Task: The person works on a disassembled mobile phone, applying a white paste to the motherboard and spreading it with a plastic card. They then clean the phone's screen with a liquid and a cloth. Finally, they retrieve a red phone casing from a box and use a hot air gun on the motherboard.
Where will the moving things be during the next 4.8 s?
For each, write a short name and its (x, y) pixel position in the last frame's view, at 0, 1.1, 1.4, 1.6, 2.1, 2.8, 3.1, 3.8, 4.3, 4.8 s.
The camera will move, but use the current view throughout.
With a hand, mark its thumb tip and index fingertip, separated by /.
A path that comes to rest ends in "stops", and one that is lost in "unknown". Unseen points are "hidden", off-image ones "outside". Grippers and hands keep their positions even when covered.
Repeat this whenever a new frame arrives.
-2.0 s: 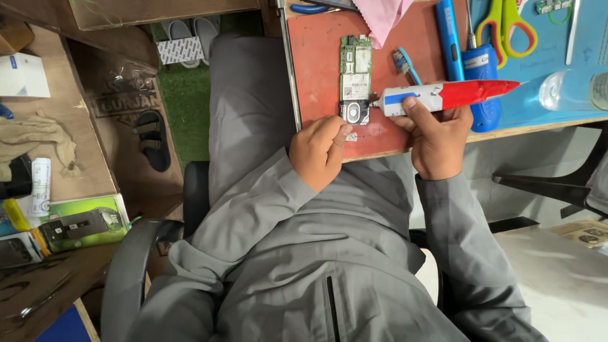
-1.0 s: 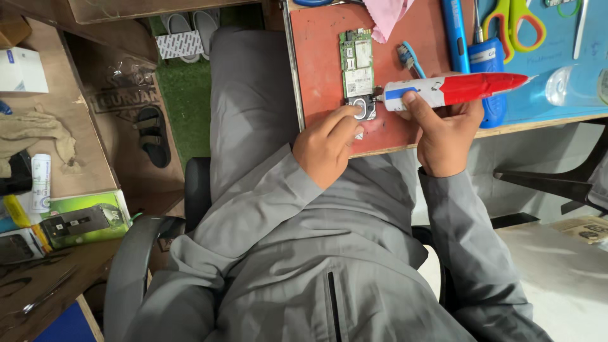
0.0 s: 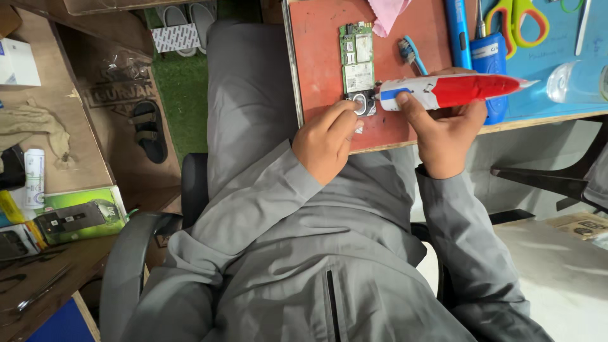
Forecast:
red and white glue tube: (447, 91) (447, 92) (447, 94) (448, 92) (483, 89) (455, 105) (451, 104) (454, 104) (454, 104) (457, 115)
left hand: (354, 126)/(356, 116) (355, 126)/(356, 115) (356, 127)/(357, 116) (355, 126)/(357, 114) (352, 120)/(355, 115) (356, 124)/(356, 130) stops
right hand: (402, 98)/(432, 79) (404, 97)/(437, 81) (403, 97)/(436, 79) (404, 94)/(436, 83) (446, 90)/(450, 81) (441, 110)/(420, 103) (439, 112)/(419, 104) (438, 109)/(422, 101) (436, 109)/(423, 100) (412, 129)/(430, 107)

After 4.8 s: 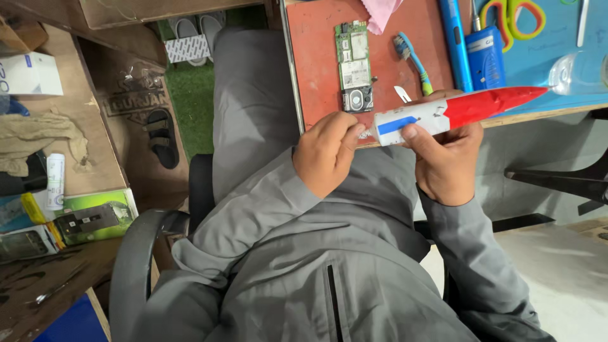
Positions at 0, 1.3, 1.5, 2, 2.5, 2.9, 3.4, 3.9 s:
red and white glue tube: (453, 112) (475, 112) (478, 113) (468, 119) (496, 122) (504, 126) (461, 128) (439, 137)
small clear glue cap: (364, 134) (390, 122) (407, 121) (406, 121) (385, 118) (383, 112) (373, 112) hidden
left hand: (360, 127)/(354, 127) (381, 130)/(382, 130) (387, 119)/(403, 110) (377, 130)/(397, 116) (372, 120)/(370, 118) (370, 117)/(371, 113) (358, 109)/(357, 113) (352, 115)/(365, 109)
right hand: (409, 128)/(426, 105) (441, 114)/(426, 104) (443, 113)/(425, 105) (438, 116)/(417, 110) (492, 143)/(504, 78) (501, 146)/outside (485, 155)/(510, 117) (493, 135)/(446, 134)

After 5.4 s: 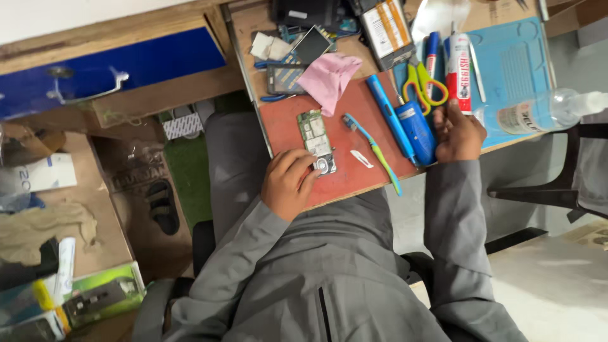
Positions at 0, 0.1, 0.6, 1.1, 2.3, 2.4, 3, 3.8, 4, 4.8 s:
red and white glue tube: (460, 76) (458, 75) (445, 74) stops
right hand: (454, 101)/(449, 105) (457, 103)/(451, 108) (443, 124)/(458, 123) (342, 152)/(337, 143) (335, 146)/(336, 145) (338, 144)/(338, 143) (342, 148)/(333, 138) (339, 145)/(334, 140) (338, 148)/(333, 142) (340, 156)/(331, 152)

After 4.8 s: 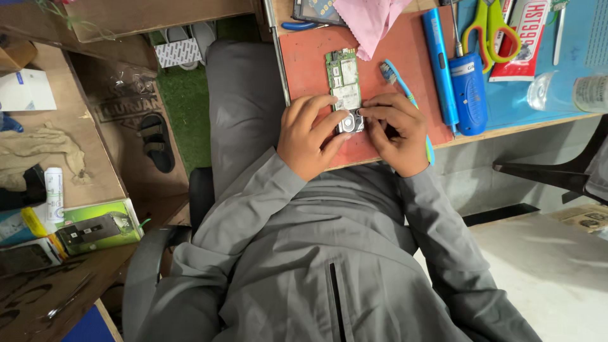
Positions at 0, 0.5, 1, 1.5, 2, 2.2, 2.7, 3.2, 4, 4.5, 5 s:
green phone motherboard: (344, 90) (345, 90) (345, 89) (344, 89) (345, 87) (345, 88) (347, 88) (357, 92) (347, 92) stops
small metal scalpel blade: hidden hidden hidden (397, 108) hidden hidden hidden hidden (405, 123) (397, 109) (369, 106)
right hand: (373, 119)/(365, 112) (373, 123)/(362, 115) (392, 116)/(385, 104) (363, 128)/(360, 113) (375, 113)/(373, 105) (375, 111)/(374, 105) (377, 111)/(375, 105) (380, 108)/(379, 102) (409, 136)/(415, 129) (404, 121)/(405, 120) (380, 111)/(374, 101)

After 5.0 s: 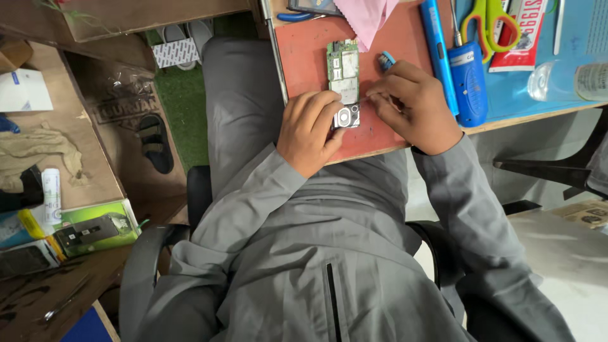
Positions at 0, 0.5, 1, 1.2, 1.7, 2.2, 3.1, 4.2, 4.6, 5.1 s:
small metal scalpel blade: (368, 98) (351, 95) (336, 92) (337, 95) (369, 79) (378, 75) stops
right hand: (378, 102)/(372, 92) (368, 103)/(363, 94) (348, 88)/(339, 89) (355, 94)/(346, 99) (378, 88)/(370, 71) (371, 113)/(370, 94) (363, 121)/(371, 114) (366, 123)/(359, 106) (367, 128)/(356, 106) (393, 119)/(372, 106)

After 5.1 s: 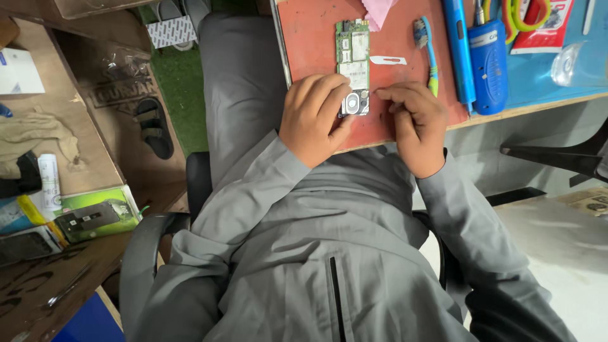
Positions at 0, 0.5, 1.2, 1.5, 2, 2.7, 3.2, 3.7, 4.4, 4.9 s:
green phone motherboard: (352, 67) (353, 65) (355, 66) (356, 70) (372, 79) (364, 72) (365, 75) (360, 71) stops
small metal scalpel blade: (388, 60) (388, 60) (388, 60) (388, 60) (388, 60) (387, 65) (405, 89) hidden hidden hidden
blue and green toothbrush: (433, 76) (433, 76) (433, 76) (443, 75) (448, 69) (436, 40) stops
left hand: (350, 116)/(349, 90) (348, 119)/(362, 97) (351, 116)/(356, 95) (348, 118)/(351, 98) (342, 120)/(354, 108) (347, 120)/(350, 107) (342, 118)/(347, 109) stops
right hand: (405, 109)/(383, 94) (395, 108)/(379, 90) (400, 95)/(396, 89) (435, 91)/(444, 80) (427, 80)/(434, 67) (397, 72)/(410, 70) (421, 85)/(412, 81) (407, 81)/(403, 69) (421, 20)/(418, 21) (375, 84)/(375, 79)

